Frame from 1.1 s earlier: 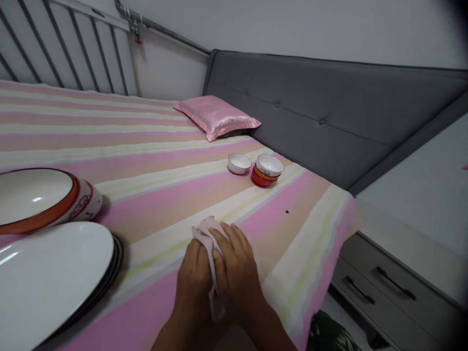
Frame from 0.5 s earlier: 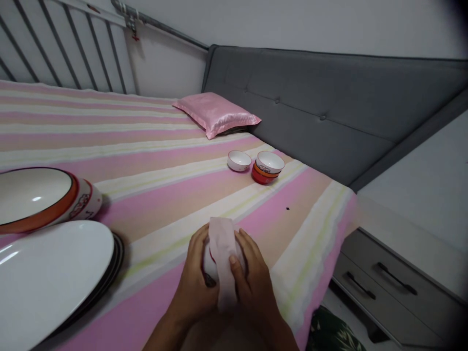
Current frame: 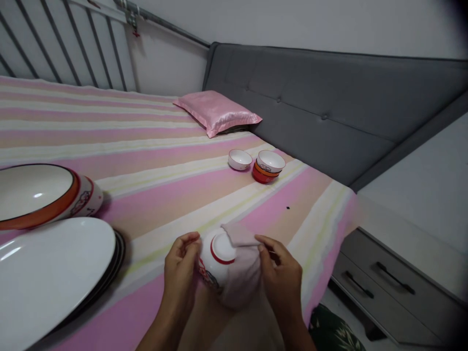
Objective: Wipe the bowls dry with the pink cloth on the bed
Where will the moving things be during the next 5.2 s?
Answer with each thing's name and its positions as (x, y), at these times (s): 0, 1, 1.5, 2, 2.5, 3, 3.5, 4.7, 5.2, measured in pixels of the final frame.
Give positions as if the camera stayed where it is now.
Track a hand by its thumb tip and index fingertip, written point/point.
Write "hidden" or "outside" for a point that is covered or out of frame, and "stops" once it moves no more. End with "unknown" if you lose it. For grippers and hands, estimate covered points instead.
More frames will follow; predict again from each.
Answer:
pale pink cloth: (241, 261) (240, 265) (239, 263) (250, 263) (234, 246) (229, 245) (226, 245) (222, 249) (227, 249)
right hand: (264, 246)/(257, 237) (250, 252)/(245, 239) (245, 241)/(244, 244) (269, 241)/(263, 232) (240, 257)/(230, 244) (220, 266)/(214, 246) (222, 266)/(220, 243) (214, 245)/(217, 229) (217, 254)/(235, 231)

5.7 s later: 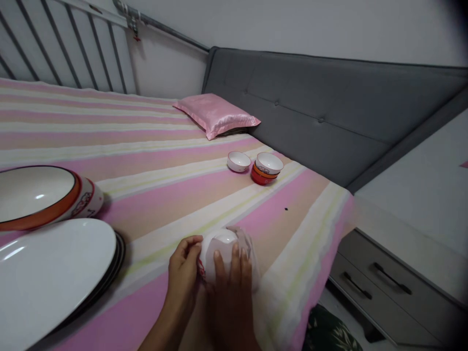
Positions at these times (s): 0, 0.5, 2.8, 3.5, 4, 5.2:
pale pink cloth: (233, 256) (238, 255) (232, 268) (233, 266) (238, 269) (238, 269)
left hand: (204, 242)/(201, 239) (194, 239)/(193, 240) (207, 241)/(203, 240) (216, 243)/(203, 239) (214, 245)/(205, 237) (208, 255)/(206, 239)
right hand: (211, 279)/(214, 253) (197, 263)/(192, 246) (236, 227)/(226, 224) (229, 222)/(226, 220) (233, 228)/(234, 223) (249, 225)/(257, 223)

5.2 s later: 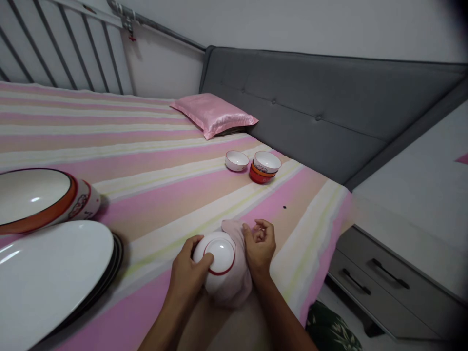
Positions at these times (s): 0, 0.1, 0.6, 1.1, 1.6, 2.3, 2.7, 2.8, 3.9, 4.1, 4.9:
white bowl with red trim and cartoon print: (217, 259) (217, 259) (218, 260) (220, 266) (217, 269) (216, 281) hidden hidden (218, 263) (216, 265) (219, 256)
pale pink cloth: (237, 268) (238, 268) (235, 279) (238, 289) (242, 274) (231, 258) (229, 247) (232, 257) (238, 274) (238, 275) (251, 258)
left hand: (206, 255)/(204, 239) (207, 255)/(204, 239) (207, 257)/(205, 240) (213, 249)/(209, 238) (187, 238)/(200, 233) (201, 241)/(197, 266) (200, 245)/(189, 274) (201, 245)/(189, 273) (190, 237)/(190, 262) (185, 239)/(186, 270) unknown
right hand: (247, 224)/(255, 222) (246, 225)/(248, 226) (233, 227)/(225, 242) (231, 225)/(226, 238) (244, 222)/(228, 246) (237, 242)/(231, 265) (203, 259)/(206, 269) (194, 263)/(199, 270) (239, 220)/(236, 234) (236, 222)/(233, 239) (203, 246)/(203, 257)

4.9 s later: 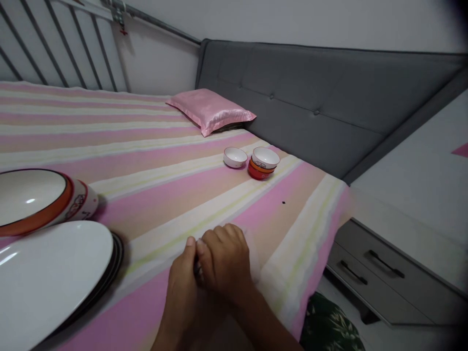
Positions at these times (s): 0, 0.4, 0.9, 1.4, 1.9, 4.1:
white bowl with red trim and cartoon print: (218, 252) (220, 247) (212, 258) hidden hidden (226, 235)
pale pink cloth: (250, 253) (238, 269) (228, 273) (222, 257) (200, 265) (230, 276)
right hand: (202, 242)/(203, 254) (235, 199)/(224, 225) (221, 215)/(212, 233) (188, 239)/(180, 219) (191, 249)/(193, 241) (242, 221)/(215, 222)

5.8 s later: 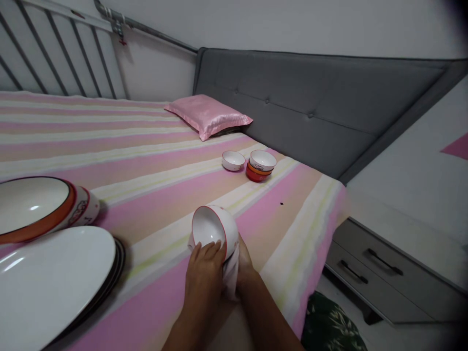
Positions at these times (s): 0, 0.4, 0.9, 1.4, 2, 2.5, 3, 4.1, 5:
white bowl with red trim and cartoon print: (214, 233) (209, 225) (199, 222) (190, 224) (219, 230) (222, 237) (223, 238) (228, 233) (215, 245)
pale pink cloth: (230, 271) (226, 267) (222, 267) (228, 250) (246, 234) (230, 238) (229, 238) (234, 241) (227, 251)
left hand: (219, 262)/(231, 250) (213, 255)/(223, 251) (207, 251)/(216, 238) (201, 246)/(208, 237) (219, 255)/(230, 256) (215, 254)/(202, 223) (214, 253)/(207, 222) (224, 254)/(206, 226) (205, 235)/(199, 228)
right hand: (230, 222)/(213, 235) (228, 226)/(207, 235) (220, 226)/(206, 240) (235, 228)/(233, 216) (259, 202)/(256, 186) (204, 253)/(206, 244) (205, 266)/(201, 256) (227, 263)/(215, 255) (200, 285)/(190, 266)

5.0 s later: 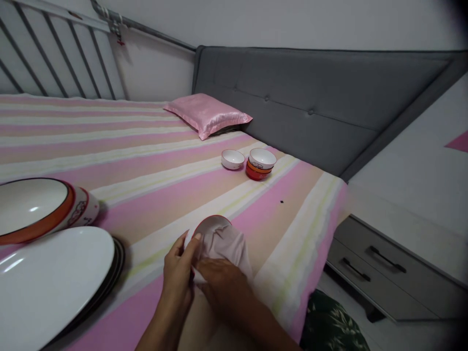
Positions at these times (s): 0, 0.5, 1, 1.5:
left hand: (202, 235)/(197, 228) (204, 238)/(197, 228) (212, 242)/(204, 238) (213, 241)/(204, 235)
right hand: (199, 284)/(188, 266) (206, 278)/(210, 245) (201, 270)/(200, 266) (214, 270)/(212, 244)

